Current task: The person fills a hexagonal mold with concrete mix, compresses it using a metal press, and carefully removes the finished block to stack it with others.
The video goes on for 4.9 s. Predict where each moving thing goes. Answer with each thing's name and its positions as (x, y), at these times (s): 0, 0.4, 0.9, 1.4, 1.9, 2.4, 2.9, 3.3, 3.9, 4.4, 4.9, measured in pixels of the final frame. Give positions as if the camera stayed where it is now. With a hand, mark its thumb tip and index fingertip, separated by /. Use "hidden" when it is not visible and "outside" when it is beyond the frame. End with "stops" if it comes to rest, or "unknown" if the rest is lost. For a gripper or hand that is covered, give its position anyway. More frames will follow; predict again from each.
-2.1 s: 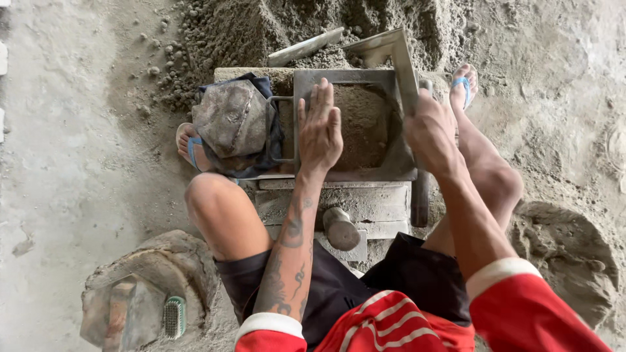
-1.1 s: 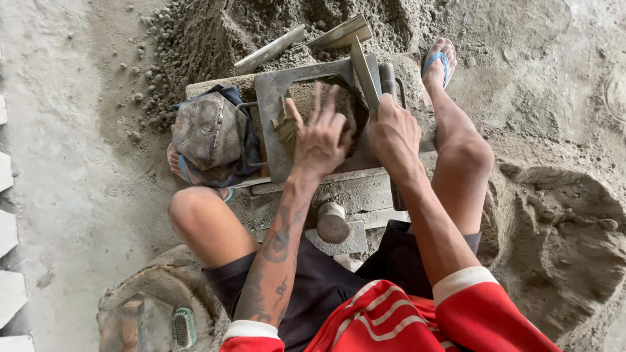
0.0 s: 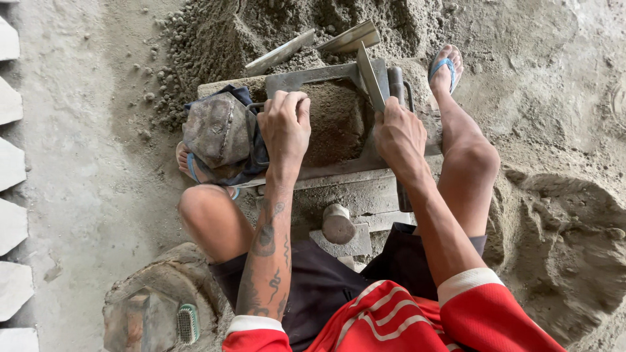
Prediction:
flat metal scraper blade: (372, 83) (369, 85) (366, 86) (367, 87) (330, 113) (397, 131) (345, 89) (324, 137) (372, 123) (309, 118) (486, 121)
left hand: (307, 101)/(305, 99) (328, 106)/(324, 100) (316, 89)/(317, 99) (271, 83)/(271, 71) (244, 85)/(248, 76) (261, 92)/(266, 83) (265, 96)/(269, 89) (254, 84)/(257, 81) (314, 108)/(299, 83) (303, 106)/(291, 80) (527, 142)/(505, 80)
right hand: (379, 116)/(384, 120) (377, 115)/(383, 120) (376, 117)/(381, 122) (378, 116)/(380, 123) (331, 127)/(353, 136) (391, 135)/(398, 149) (353, 101)/(343, 94) (334, 147)/(331, 149) (377, 124)/(372, 137) (311, 128)/(320, 144) (495, 153)/(503, 187)

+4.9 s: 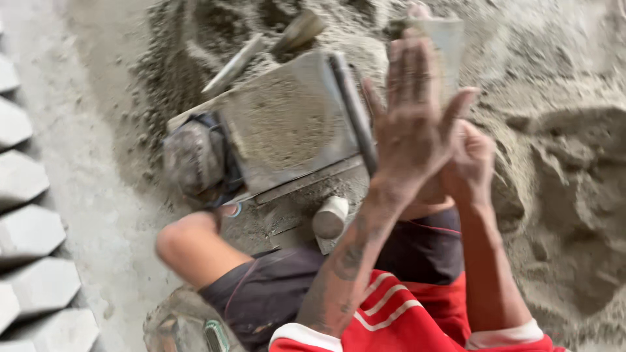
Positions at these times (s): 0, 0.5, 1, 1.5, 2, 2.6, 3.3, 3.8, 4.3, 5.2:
flat metal scraper blade: (440, 83) (556, 184) (514, 162) (504, 162) (489, 162) stops
left hand: (471, 101)/(424, 43) (466, 153)/(455, 154) (554, 152)/(537, 153) (574, 189)/(599, 130) (245, 117)/(208, 116) (222, 131)/(195, 121) (215, 106)/(206, 75) (228, 180)/(218, 151) (266, 129)/(238, 120) (260, 108)/(264, 87)
right hand: (446, 119)/(461, 154) (578, 185)/(566, 200) (536, 169)/(524, 177) (624, 123)/(542, 92) (410, 80)/(366, 83) (387, 83)/(344, 95) (393, 83)/(346, 97) (397, 85)/(347, 98) (398, 91)/(351, 103) (387, 88)/(340, 104)

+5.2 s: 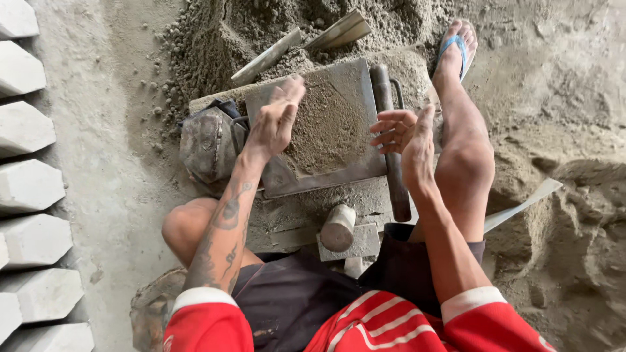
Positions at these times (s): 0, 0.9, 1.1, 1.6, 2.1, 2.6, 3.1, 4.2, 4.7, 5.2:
hexagonal metal press with handle: (209, 143) (209, 143) (209, 143) (209, 143) (209, 143) (212, 138) (193, 124) (315, 127) (319, 126) (308, 130)
left hand: (296, 107)/(301, 84) (296, 113)/(294, 84) (280, 113)/(288, 86) (274, 137)/(263, 96) (225, 121)/(215, 115) (225, 147)/(200, 146) (200, 135)/(168, 126) (312, 139)/(300, 112) (316, 143)/(304, 113) (263, 124)/(234, 114)
right hand: (436, 111)/(380, 117) (309, 108)/(293, 83) (323, 96)/(306, 73) (348, 100)/(340, 70) (241, 108)/(232, 100) (230, 132)/(207, 123) (216, 129)/(191, 101) (331, 143)/(331, 109) (339, 144)/(335, 112) (377, 136)/(391, 140)

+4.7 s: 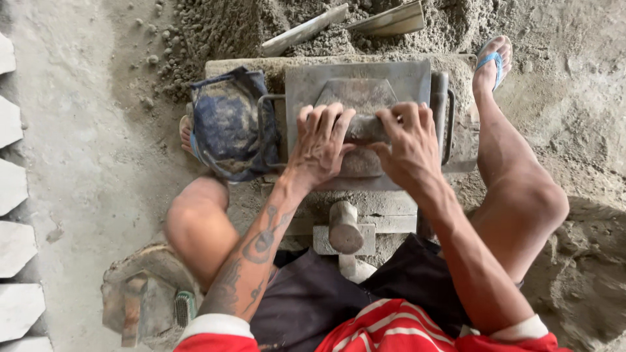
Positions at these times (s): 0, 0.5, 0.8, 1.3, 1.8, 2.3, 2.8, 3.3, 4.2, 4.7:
thick metal rod: (434, 147) (434, 147) (446, 169) (377, 169) (419, 123) (426, 103) (387, 165) (398, 209) (369, 169) (404, 187)
left hand: (351, 145)/(348, 111) (306, 117)/(274, 98) (308, 123)/(251, 112) (312, 117)/(244, 108) (308, 127)/(246, 103) (307, 131)/(243, 107) (304, 131)/(243, 107) (305, 129)/(243, 106) (308, 128)/(250, 106) (308, 124)/(253, 108)
right hand: (375, 150)/(381, 117) (428, 155)/(435, 160) (444, 170)/(425, 203) (381, 164)/(374, 201) (383, 165)/(367, 199) (403, 184)/(377, 215) (394, 171)/(382, 212) (395, 223)/(391, 274) (378, 184)/(366, 214) (411, 180)/(398, 217)

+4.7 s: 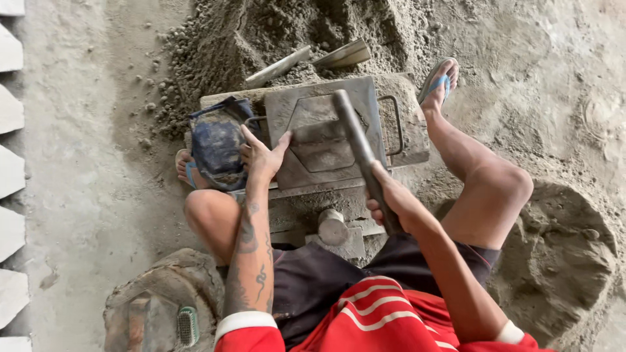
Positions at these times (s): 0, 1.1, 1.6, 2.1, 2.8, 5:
square metal mold with hexagonal cavity: (325, 133) (324, 132) (329, 165) (334, 222) (341, 218) (325, 211)
hexagonal metal press with handle: (325, 133) (325, 133) (329, 168) (333, 227) (344, 272) (228, 154)
thick metal rod: (368, 164) (422, 124) (419, 137) stops
left hand: (287, 132)/(241, 126) (264, 123)/(248, 132) (247, 161)/(262, 183) (254, 211)/(261, 227) (282, 205)/(282, 219) (225, 144)/(208, 142)
right hand: (372, 159)/(368, 192) (417, 137)/(427, 141) (387, 126)/(380, 130) (397, 180)/(392, 193) (382, 195)/(379, 200) (231, 134)/(220, 132)

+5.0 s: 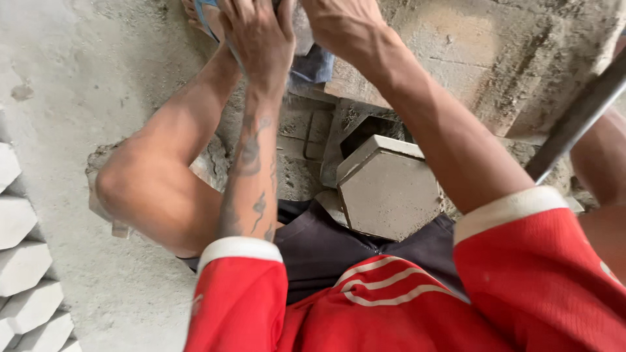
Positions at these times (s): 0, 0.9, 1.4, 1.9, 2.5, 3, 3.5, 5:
hexagonal metal press with handle: (289, 20) outside outside outside outside outside outside hidden
hexagonal concrete block: (388, 191) (388, 191) (388, 191) (388, 191) (388, 191) (392, 180) (271, 333) hidden
left hand: outside (282, 126)/(269, 114) (304, 130)/(298, 119) (305, 130)/(300, 119) (313, 105)/(316, 105) (335, 124)/(373, 124) (192, 239)/(253, 233) unknown
right hand: outside (403, 165)/(408, 129) (435, 168)/(434, 137) (432, 191)/(436, 149) (499, 151)/(484, 139) (461, 144)/(442, 138) unknown

